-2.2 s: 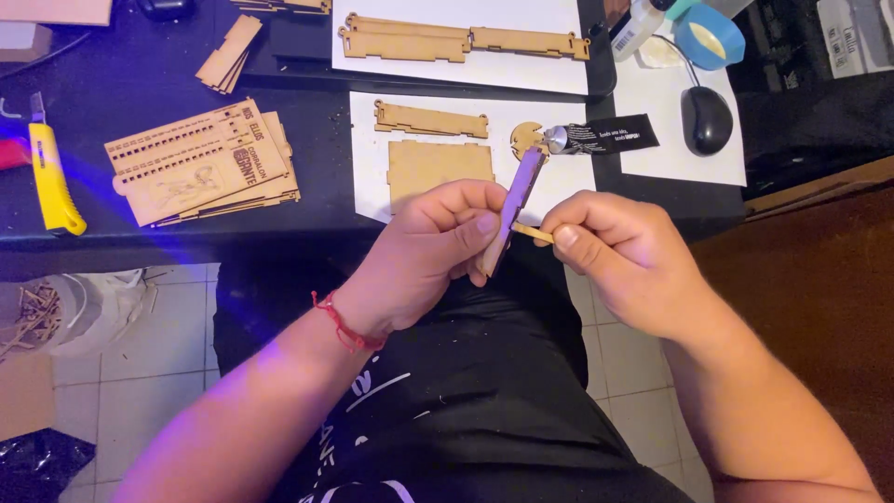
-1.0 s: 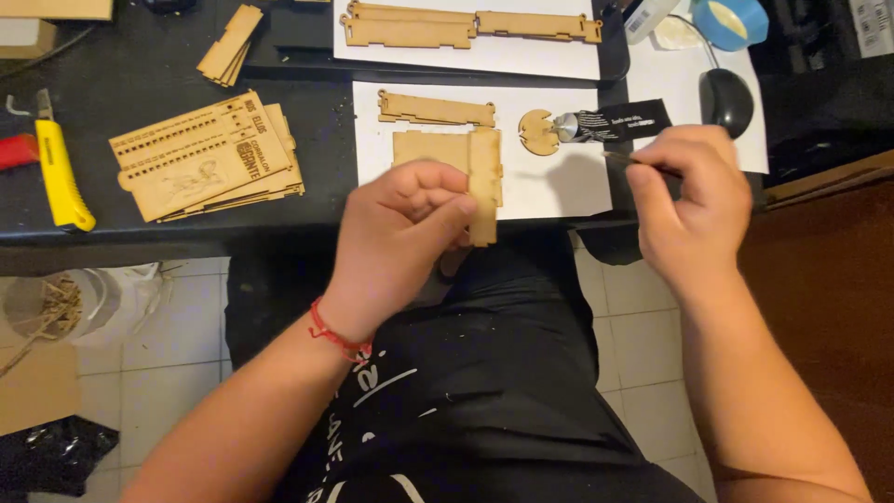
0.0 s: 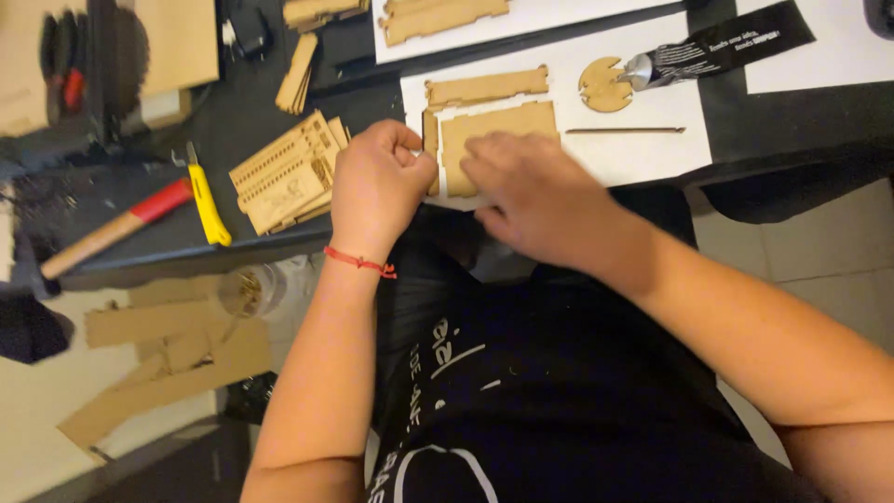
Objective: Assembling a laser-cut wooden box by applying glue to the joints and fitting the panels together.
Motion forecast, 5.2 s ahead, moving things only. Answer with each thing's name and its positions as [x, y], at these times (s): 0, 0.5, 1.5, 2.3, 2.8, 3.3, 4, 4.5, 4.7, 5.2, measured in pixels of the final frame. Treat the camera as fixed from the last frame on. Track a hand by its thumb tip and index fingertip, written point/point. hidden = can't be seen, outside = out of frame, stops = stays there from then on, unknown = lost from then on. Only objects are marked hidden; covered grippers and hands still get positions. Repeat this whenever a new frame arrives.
short wooden side panel: [430, 147] [435, 145] [440, 143] [443, 143] [438, 146] [441, 145] [447, 165] stops
large rectangular wooden panel: [492, 133] [503, 132] [517, 125] [516, 124] [512, 128] [511, 128] [509, 148] [513, 164] [509, 164] [502, 158]
left hand: [421, 161]/[420, 153] [427, 162]/[423, 152] [441, 160]/[437, 157] [437, 156]/[445, 168] [441, 155]/[433, 162] [441, 152]/[433, 164] [447, 177]/[442, 201] [466, 182]/[448, 196] [462, 182]/[447, 184] [413, 153]/[428, 165]
right hand: [477, 210]/[465, 169] [484, 221]/[463, 169] [487, 207]/[474, 167] [497, 203]/[468, 164] [506, 201]/[464, 167] [504, 207]/[465, 169] [480, 208]/[468, 191] [579, 206]/[582, 189] [576, 196]/[575, 193] [568, 183]/[570, 166]

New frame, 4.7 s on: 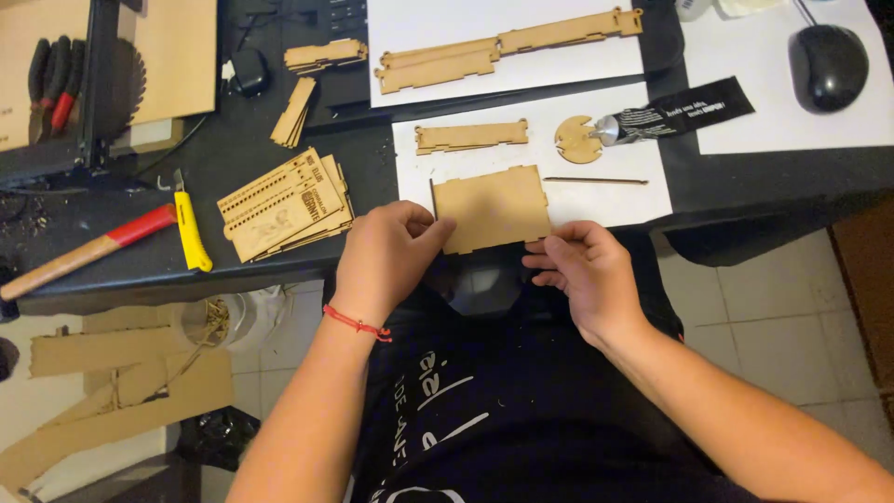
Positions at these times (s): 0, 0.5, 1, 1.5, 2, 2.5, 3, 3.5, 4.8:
short wooden side panel: [434, 207] [433, 210] [421, 176] [428, 212] [421, 210] [422, 203] [420, 201] [424, 207] [407, 200]
large rectangular wooden panel: [492, 210] [493, 205] [493, 175] [493, 187] [468, 190] [435, 193] [433, 194] [433, 192] [497, 173]
left hand: [447, 224]/[432, 225] [402, 195]/[414, 206] [412, 192]/[409, 165] [414, 203]/[412, 175] [410, 203]/[410, 171] [398, 183]/[408, 165] [391, 173]/[409, 166] [415, 209]/[410, 165] [431, 134]/[394, 160]
right hand: [552, 241]/[551, 237] [545, 229]/[547, 213] [545, 197]/[560, 180] [545, 178]/[537, 169] [464, 204]/[453, 155] [444, 174]/[434, 178] [445, 164]/[434, 176] [432, 172]/[436, 167] [613, 173]/[611, 153]

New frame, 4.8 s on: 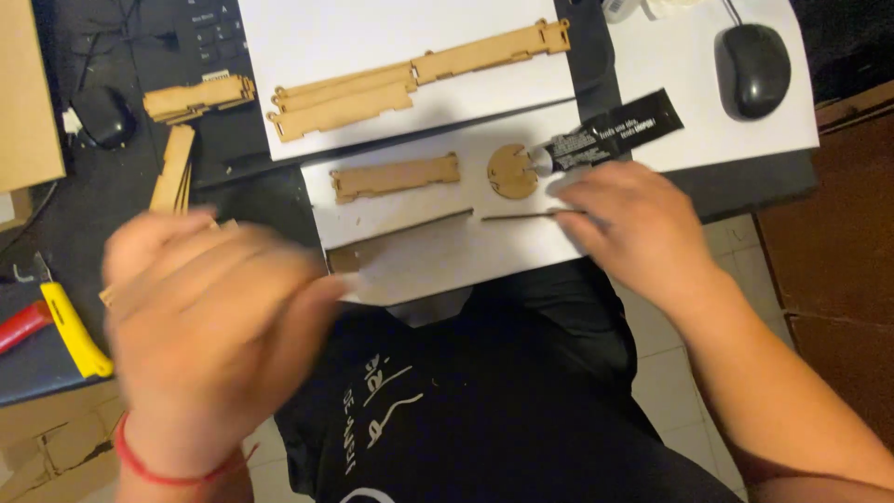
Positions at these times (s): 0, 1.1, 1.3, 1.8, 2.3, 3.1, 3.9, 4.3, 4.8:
thin wooden glue stick: [538, 215] [553, 195] [547, 195] [547, 197] [549, 195] [541, 192] [542, 191] [542, 190] [536, 185]
long wooden side panel: [395, 176] hidden hidden hidden hidden hidden [420, 181] hidden hidden
left hand: [349, 260]/[309, 296] [473, 159]/[473, 170] [479, 151]/[466, 154] [467, 156]/[465, 166] [473, 159]/[462, 161] [450, 153]/[449, 167] [455, 163]/[468, 158] [448, 160]/[492, 159] [464, 159]/[490, 157]
right hand: [556, 219]/[552, 196] [585, 217]/[594, 228] [581, 216]/[586, 229] [582, 220]/[588, 236] [592, 218]/[590, 225] [582, 208]/[579, 214] [576, 216]/[575, 218] [571, 212]/[577, 222] [570, 211]/[574, 222]

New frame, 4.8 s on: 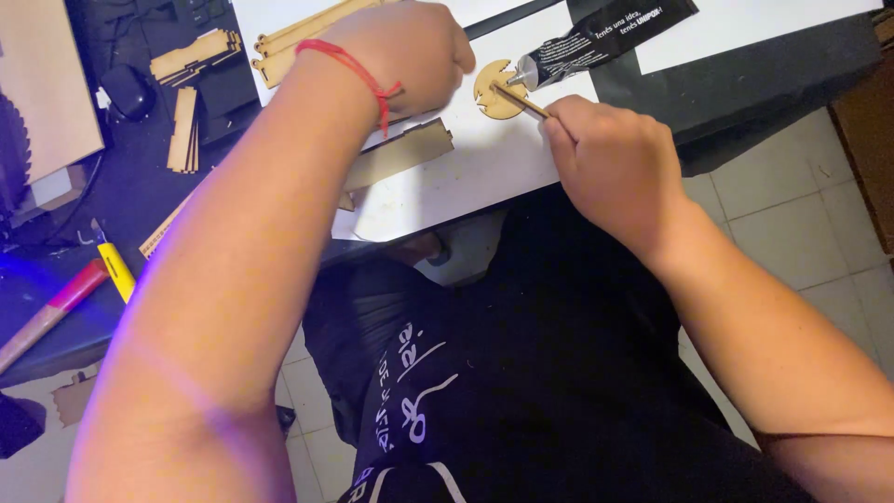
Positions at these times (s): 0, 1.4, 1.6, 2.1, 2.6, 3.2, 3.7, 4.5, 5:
thin wooden glue stick: [529, 106] [549, 66] [549, 62] [554, 65] [551, 57] [551, 80] [609, 139] [656, 112] [713, 203]
long wooden side panel: hidden [384, 79] [360, 34] outside [246, 49] [257, 177] [427, 212] [475, 222] [506, 264]
left hand: [427, 71]/[466, 75] [372, 85]/[367, 89] [344, 49]/[356, 52] [303, 8]/[292, 69] [255, 76]/[280, 113] [270, 218]/[305, 175] [415, 255]/[474, 255] [471, 292]/[467, 246] [506, 312]/[504, 256]
right hand: [556, 120]/[565, 134] [545, 70]/[568, 119] [551, 71]/[551, 116] [569, 89]/[542, 115] [565, 83]/[539, 104] [562, 105]/[530, 114] [643, 193]/[577, 159] [610, 197]/[556, 111] [608, 296]/[610, 234]

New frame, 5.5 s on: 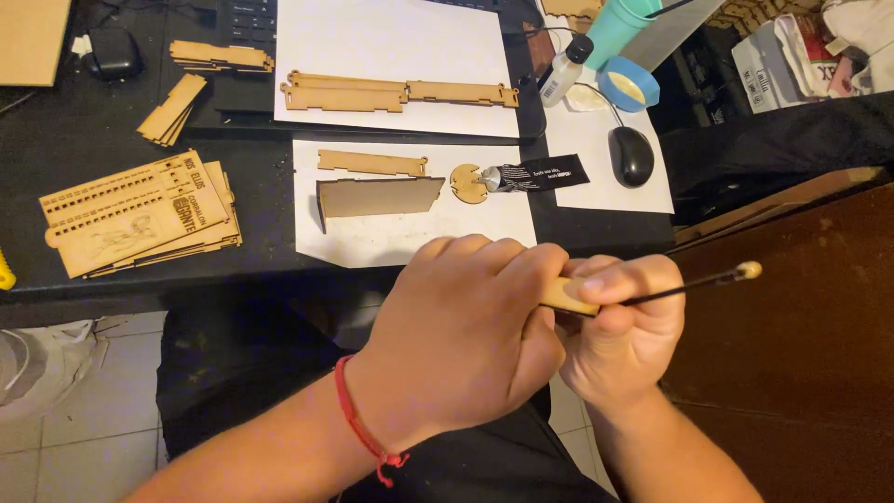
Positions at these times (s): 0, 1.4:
thin wooden glue stick: [677, 291] [614, 278]
long wooden side panel: [560, 295] [544, 311]
left hand: [536, 315]/[538, 294] [530, 321]/[504, 321]
right hand: [615, 320]/[598, 294] [574, 312]/[557, 304]

